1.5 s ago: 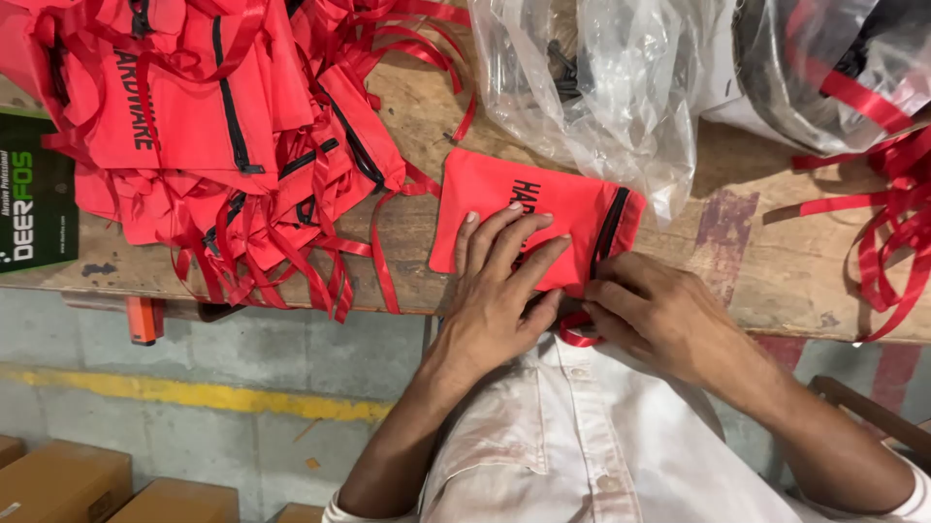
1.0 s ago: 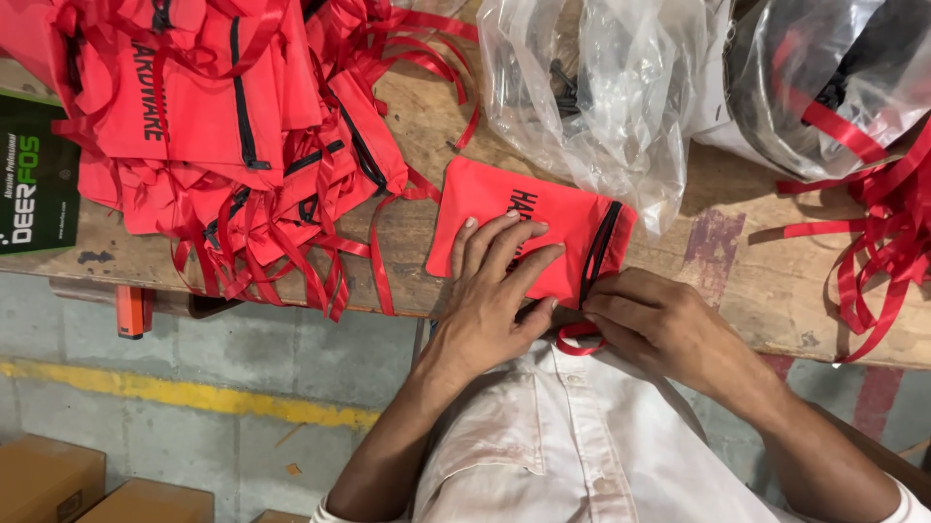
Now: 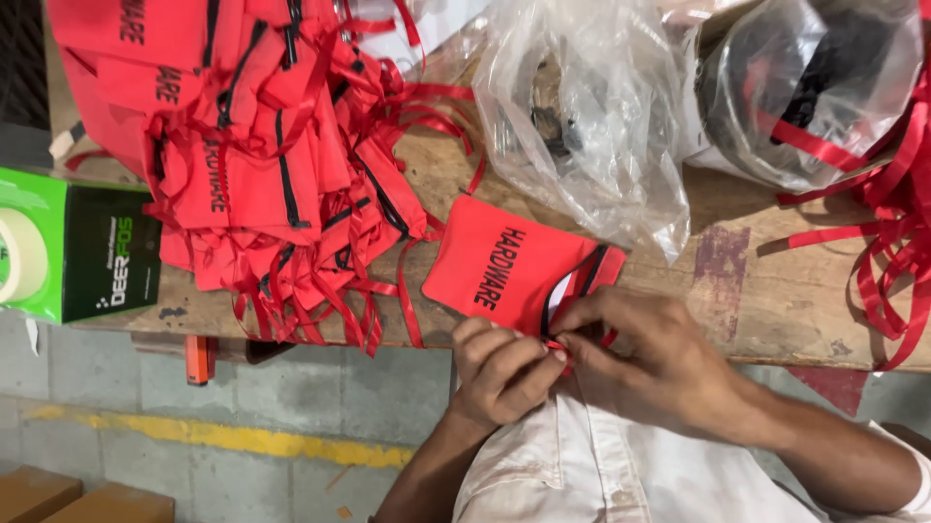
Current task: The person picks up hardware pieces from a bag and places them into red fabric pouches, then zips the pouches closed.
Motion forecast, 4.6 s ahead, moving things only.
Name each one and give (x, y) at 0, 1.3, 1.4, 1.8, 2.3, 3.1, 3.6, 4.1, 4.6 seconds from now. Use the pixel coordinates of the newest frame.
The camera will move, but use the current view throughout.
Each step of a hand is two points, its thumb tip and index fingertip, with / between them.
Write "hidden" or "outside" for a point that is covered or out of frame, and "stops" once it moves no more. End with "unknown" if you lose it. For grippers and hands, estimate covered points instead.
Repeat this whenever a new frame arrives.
red HARDWARE zip pouch: (521, 270) outside outside outside outside hidden hidden hidden hidden
red HARDWARE zip pouch: hidden hidden hidden hidden hidden (199, 247) (198, 235) (456, 299) (460, 261)
red HARDWARE zip pouch: hidden hidden hidden hidden hidden hidden hidden (388, 224) (409, 177)
red HARDWARE zip pouch: hidden hidden hidden hidden hidden hidden hidden (548, 287) (568, 272)
right hand: (575, 345)/(570, 325) outside outside outside outside (638, 280)/(615, 272) (641, 273)/(625, 267) (640, 275)/(622, 260) (584, 269)/(590, 198)

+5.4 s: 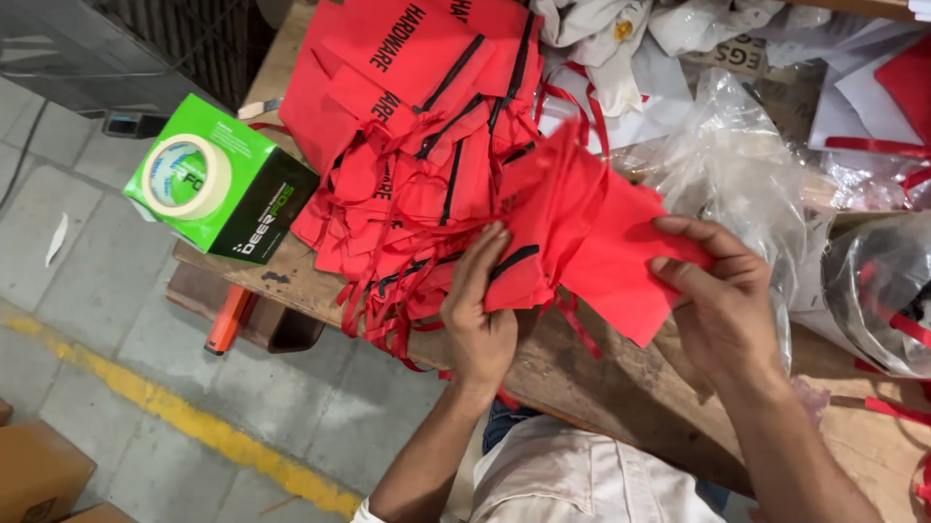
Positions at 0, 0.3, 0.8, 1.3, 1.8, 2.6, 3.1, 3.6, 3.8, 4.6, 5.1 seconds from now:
red HARDWARE zip pouch: (527, 232) (458, 108) (427, 71) (391, 93) (245, 80) (589, 308) (651, 228) (724, 330) (708, 338) (493, 244) (596, 301)
red HARDWARE zip pouch: (560, 174) hidden hidden hidden (318, 34) (502, 108) stops
red HARDWARE zip pouch: (628, 259) (615, 135) (534, 163) (659, 173) (638, 168) (724, 231) (771, 326) (773, 417) (742, 417) (580, 231) (670, 270)
left hand: (508, 287)/(510, 233) (456, 209)/(420, 129) (404, 166)/(422, 87) (377, 154)/(382, 98) (269, 120)/(260, 98) (522, 289)/(535, 277) (598, 318)/(602, 289) (629, 362)/(632, 350) (620, 404)/(645, 382) (556, 331)/(529, 295) (629, 431)/(620, 374)
right hand: (662, 265)/(662, 227) (663, 139)/(677, 84) (557, 144)/(546, 107) (731, 190)/(725, 166) (697, 204)/(696, 178) (809, 259)/(803, 247) (843, 315)/(840, 304) (761, 302)/(729, 288) (735, 283)/(716, 285) (685, 447)/(661, 414) (674, 334)/(682, 274)

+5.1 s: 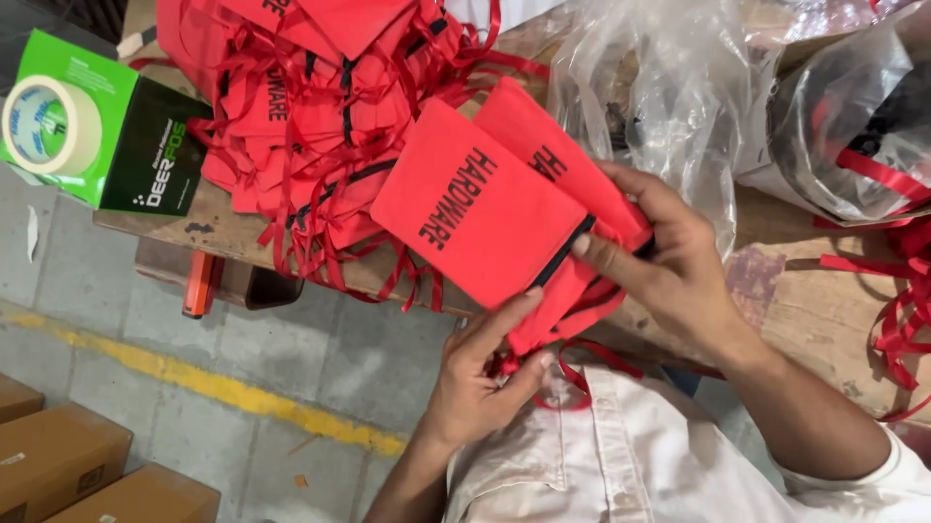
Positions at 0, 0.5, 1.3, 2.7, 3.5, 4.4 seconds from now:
red HARDWARE zip pouch: (487, 218) (504, 232) (485, 235) (488, 230) (491, 209) (498, 207)
red HARDWARE zip pouch: (560, 167) (550, 178) (567, 211) stops
small metal hex key: hidden hidden hidden hidden (603, 246) (553, 237)
left hand: (543, 352)/(531, 294) (466, 443)/(484, 404) (554, 288)/(546, 238) (527, 281)/(544, 244) (528, 243)/(526, 217) (535, 248)/(529, 208)
right hand: (580, 241)/(588, 169) (585, 246)/(585, 187) (638, 121)/(646, 117) (647, 75)/(669, 87) (637, 259)/(621, 268) (573, 252)/(570, 235)

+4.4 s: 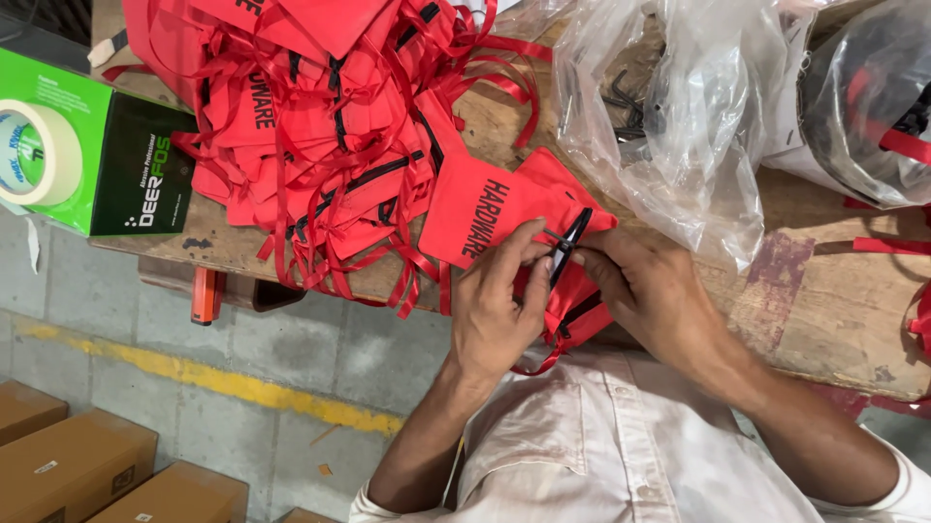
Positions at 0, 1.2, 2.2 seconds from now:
red HARDWARE zip pouch: (502, 218) (501, 221) (536, 218)
red HARDWARE zip pouch: (560, 189) (560, 189) (611, 208)
small metal hex key: hidden (642, 270) (610, 280)
left hand: (543, 261)/(536, 220) (569, 271)/(567, 242) (592, 275)/(588, 260)
right hand: (583, 264)/(580, 246) (665, 296)/(668, 278) (624, 298)/(618, 275)

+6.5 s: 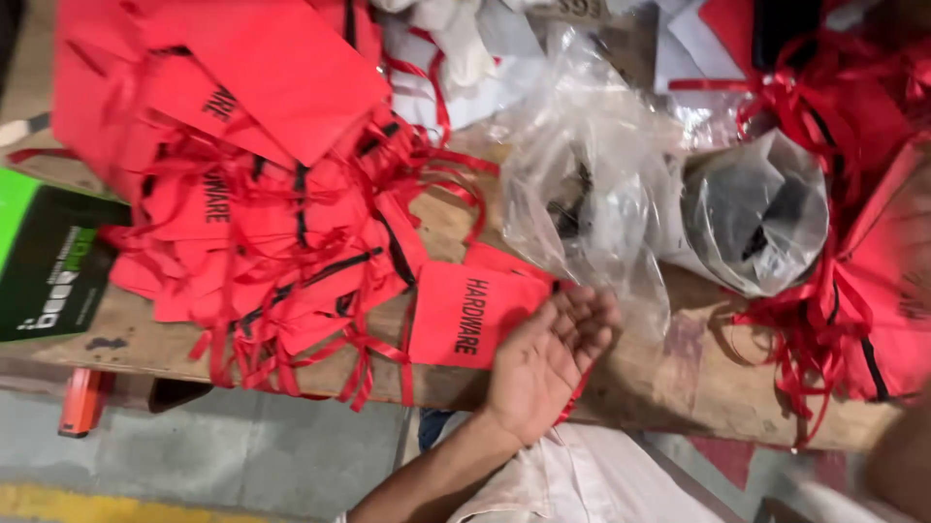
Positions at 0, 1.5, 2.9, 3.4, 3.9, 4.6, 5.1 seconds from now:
handful of black screws: hidden (600, 289) (590, 294) (570, 301) (579, 309) stops
left hand: (555, 306)/(590, 298) (523, 269)/(578, 253) (529, 273)/(580, 253) (540, 272)/(583, 252) (545, 281)/(592, 258) (537, 270)/(602, 252) (531, 269)/(597, 251)
right hand: (868, 220)/(841, 212) (651, 255)/(608, 242) (647, 261)/(614, 249) (735, 244)/(707, 247) (766, 213)/(756, 207) (613, 326)/(608, 286) (628, 332)/(611, 312)

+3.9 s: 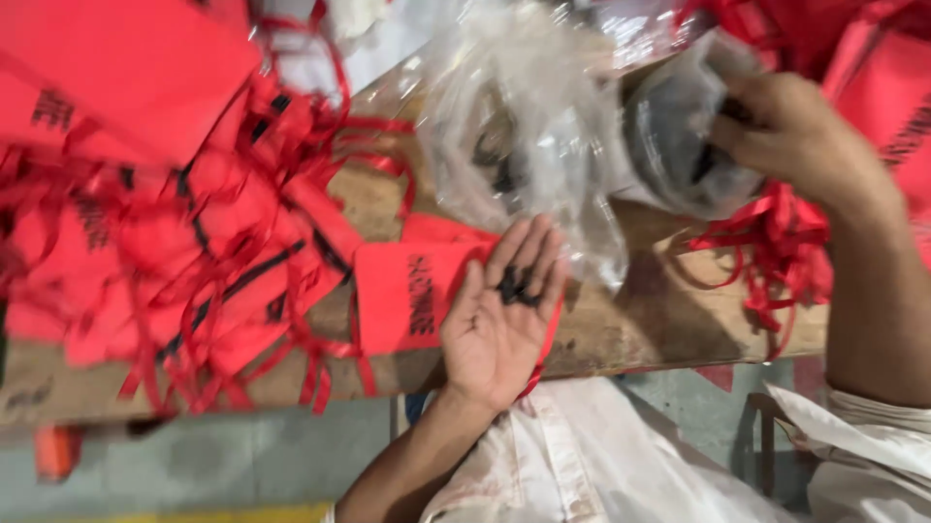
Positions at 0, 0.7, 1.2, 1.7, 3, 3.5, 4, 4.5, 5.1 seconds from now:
red HARDWARE zip pouch: (429, 296) (429, 296) (429, 296) (429, 296) (429, 296) (429, 296) (423, 266) (416, 270) (427, 269)
handful of black screws: (515, 286) (514, 287) (512, 285) (509, 283) (547, 282) (550, 279) (570, 295) (508, 279) (509, 271)
left hand: (470, 262)/(522, 222) (455, 254)/(531, 215) (450, 253)/(525, 215) (445, 252)/(523, 213) (503, 280)/(559, 236) (499, 294)/(504, 220) (490, 271)/(479, 266) (480, 282)/(473, 283) (503, 287)/(490, 287)
right hand: (726, 122)/(715, 116) (558, 296)/(543, 254) (575, 300)/(551, 284) (563, 319)/(534, 297) (604, 253)/(572, 244) (594, 226)/(530, 237) (609, 243)/(539, 258) (526, 227)/(491, 245) (536, 197)/(458, 221)

